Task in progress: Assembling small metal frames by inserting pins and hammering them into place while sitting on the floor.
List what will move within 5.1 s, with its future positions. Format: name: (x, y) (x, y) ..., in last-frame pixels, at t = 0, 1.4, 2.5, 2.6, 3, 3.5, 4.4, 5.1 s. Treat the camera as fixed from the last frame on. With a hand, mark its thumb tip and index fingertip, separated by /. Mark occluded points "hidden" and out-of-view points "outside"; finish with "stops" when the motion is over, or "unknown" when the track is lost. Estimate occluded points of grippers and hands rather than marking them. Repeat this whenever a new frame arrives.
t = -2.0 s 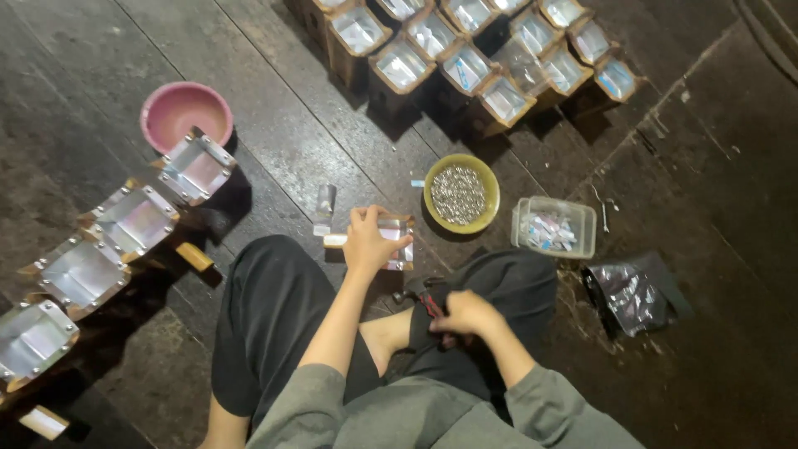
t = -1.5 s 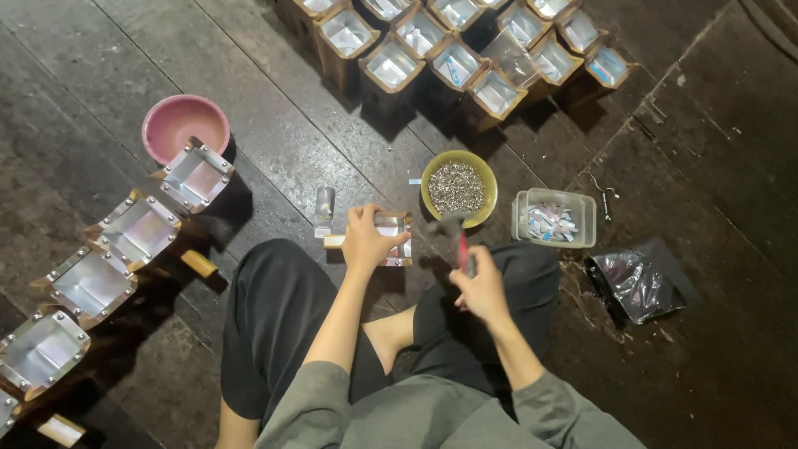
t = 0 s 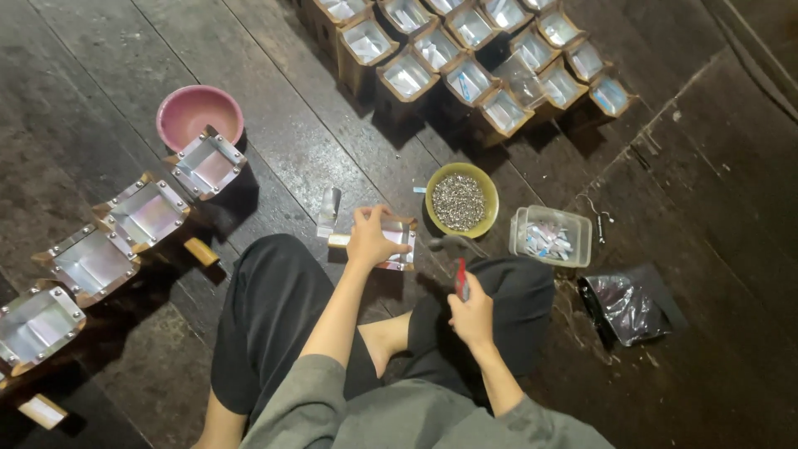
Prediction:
claw hammer with red and black handle: (461, 272) (515, 356) (516, 369) (516, 369) (515, 360) (520, 345) (396, 249) (449, 265)
left hand: (409, 251)/(388, 218) (375, 236)/(342, 217) (482, 325)/(490, 300) (474, 325)/(483, 311) (367, 238)/(370, 225) (362, 232)/(364, 224) (363, 226)/(373, 226) (364, 226)/(374, 223)
right hand: (454, 299)/(459, 275) (503, 367)/(515, 375) (490, 313)/(484, 310) (483, 317)/(474, 313) (515, 346)/(548, 333) (514, 348)/(515, 347) (399, 275)/(393, 241) (438, 292)/(446, 257)

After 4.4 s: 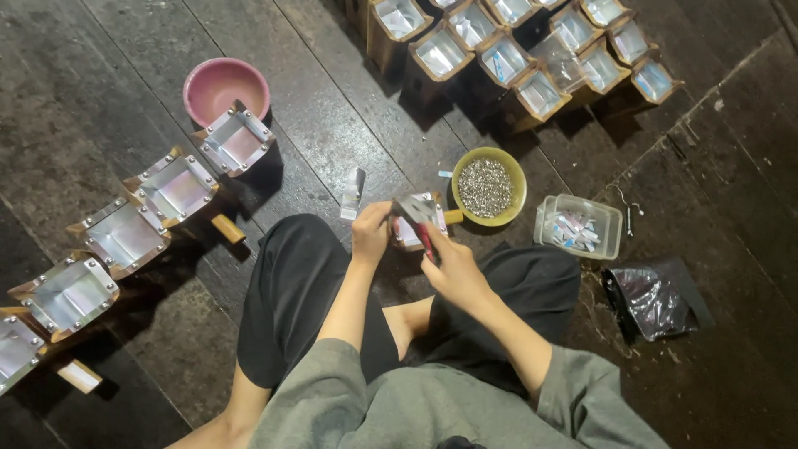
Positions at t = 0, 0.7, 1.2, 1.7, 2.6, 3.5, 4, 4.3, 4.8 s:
claw hammer with red and black handle: (425, 233) (478, 252) (457, 303) (455, 293) (455, 293) (455, 293) (455, 293) (450, 295) (450, 253)
metal-lined wooden frame box with peg: (419, 222) (420, 221) (415, 228) (424, 238) (423, 233) stops
left hand: (388, 210)/(399, 211) (389, 210)/(399, 207) (397, 214)/(399, 196) (402, 228)/(404, 227) (362, 225)/(367, 236) (390, 227)/(362, 226) stops
right hand: (426, 261)/(421, 226) (464, 279)/(473, 245) (448, 293)/(449, 290) (475, 209)/(479, 201) (493, 195)/(494, 193) (387, 218)/(395, 222) (460, 268)/(465, 271) (438, 301)/(445, 297) (442, 285)/(450, 248)

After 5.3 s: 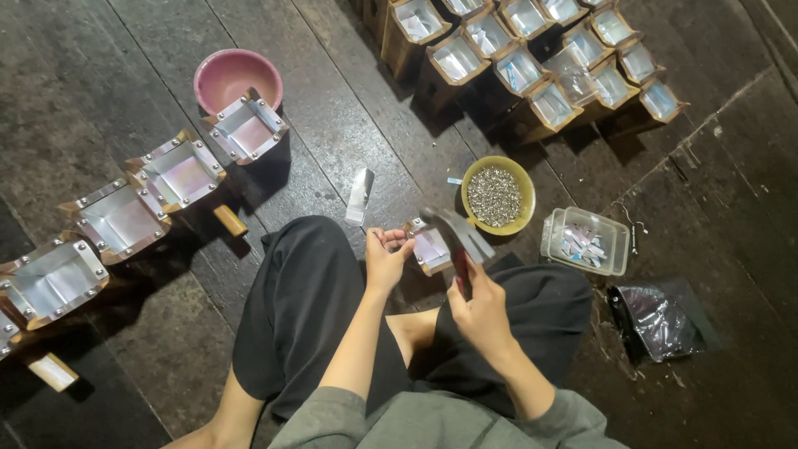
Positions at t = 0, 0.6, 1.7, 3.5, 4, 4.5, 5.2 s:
claw hammer with red and black handle: (459, 256) (451, 259) (444, 257) (502, 299) (477, 302) (463, 303) (480, 317)
metal-lined wooden frame box with peg: (433, 246) (435, 238) (439, 237) (443, 232) stops
left hand: (414, 240)/(384, 236) (445, 269)/(402, 235) (442, 264)/(400, 227) unknown
right hand: (453, 283)/(457, 251) (451, 285)/(447, 260) (449, 289)/(442, 253) (488, 319)/(502, 298) (470, 314)/(470, 298) (456, 306)/(466, 291) (453, 246)/(460, 243)

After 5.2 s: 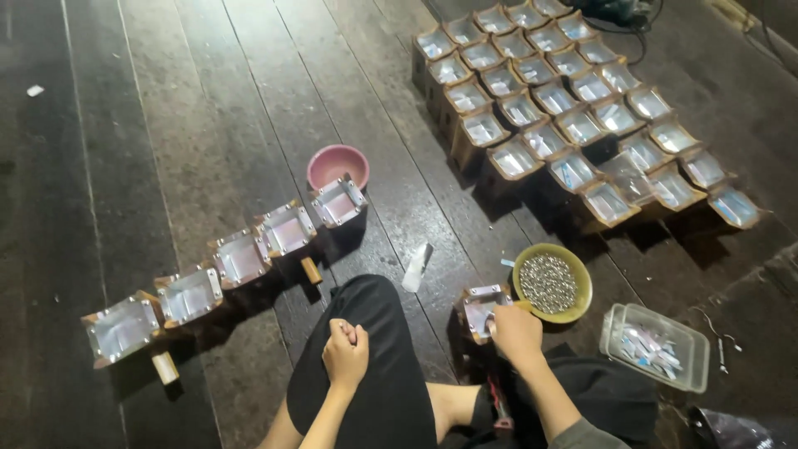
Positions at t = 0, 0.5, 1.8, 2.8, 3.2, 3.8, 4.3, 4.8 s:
small metal strip: hidden hidden (542, 310) (500, 339) (493, 337) (491, 329) (490, 330) (486, 334)
left hand: (356, 330)/(347, 332) (356, 326)/(348, 331) (354, 323)/(346, 327) (351, 322)/(343, 326) (353, 321)/(346, 323) (353, 316)/(345, 322) (402, 328)/(398, 322) (485, 340)/(480, 330)
right hand: (493, 323)/(500, 321) (489, 320)/(494, 320) (545, 325)/(550, 312) (504, 339)/(499, 329) (500, 344)/(499, 335) (494, 342)/(493, 326) (498, 340)/(495, 329) (500, 341)/(497, 333)

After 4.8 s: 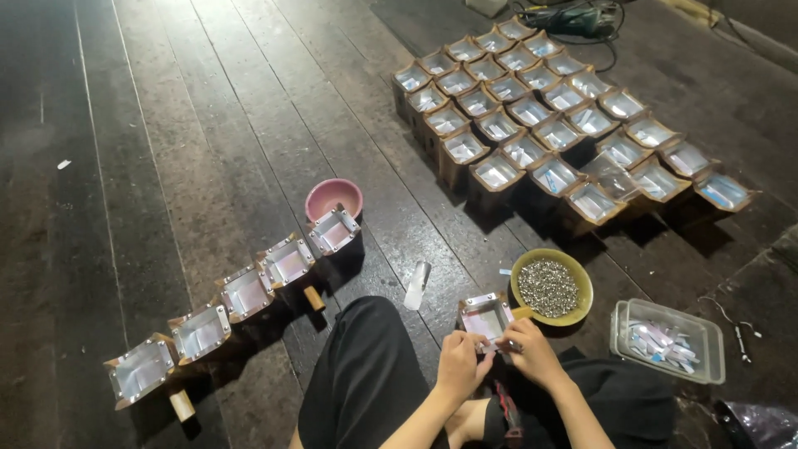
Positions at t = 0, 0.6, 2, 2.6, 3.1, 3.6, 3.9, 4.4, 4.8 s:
metal-lined wooden frame box with peg: (486, 321) (484, 323) (481, 321) (474, 320) (467, 314) stops
small metal strip: (490, 347) (482, 349) (486, 343) (480, 341) (485, 324) stops
left hand: (488, 353)/(482, 342) (485, 353)/(473, 353) (486, 350)/(474, 351) (483, 349)/(473, 347) (484, 338)/(478, 341) (492, 310)/(495, 307) stops
right hand: (507, 353)/(502, 345) (516, 349)/(524, 332) (493, 343)/(511, 325) (486, 339)/(496, 325) (485, 326)/(488, 302) stops

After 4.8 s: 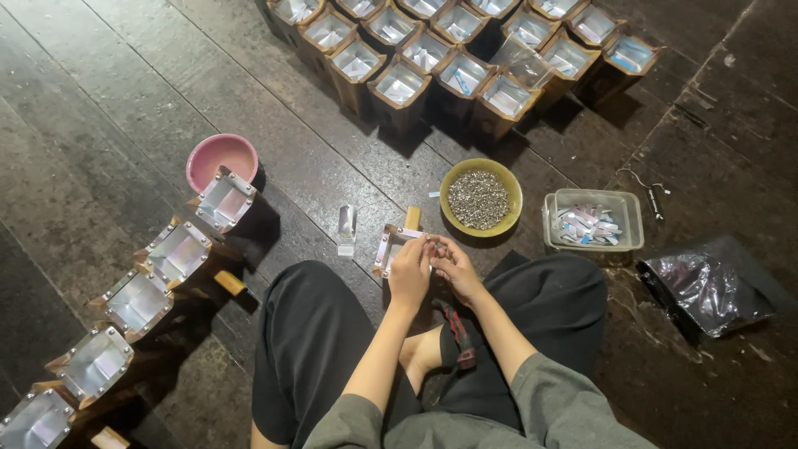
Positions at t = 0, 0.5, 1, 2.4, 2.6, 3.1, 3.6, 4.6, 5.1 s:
claw hammer with red and black handle: (458, 333) (458, 333) (469, 292) (481, 299) (467, 319) stops
left hand: (431, 245)/(431, 239) (431, 247)/(435, 239) (434, 251)/(441, 243) (430, 247)/(435, 236) (433, 244)/(427, 220) (427, 239)/(398, 222) (428, 241)/(401, 225) stops
right hand: (429, 260)/(431, 236) (445, 294)/(460, 288) (469, 304)/(473, 300) (485, 316)/(477, 290) (470, 319)/(464, 313) (472, 268)/(467, 262) (459, 226)/(458, 229) (429, 222)/(428, 222) (487, 203)/(481, 204)

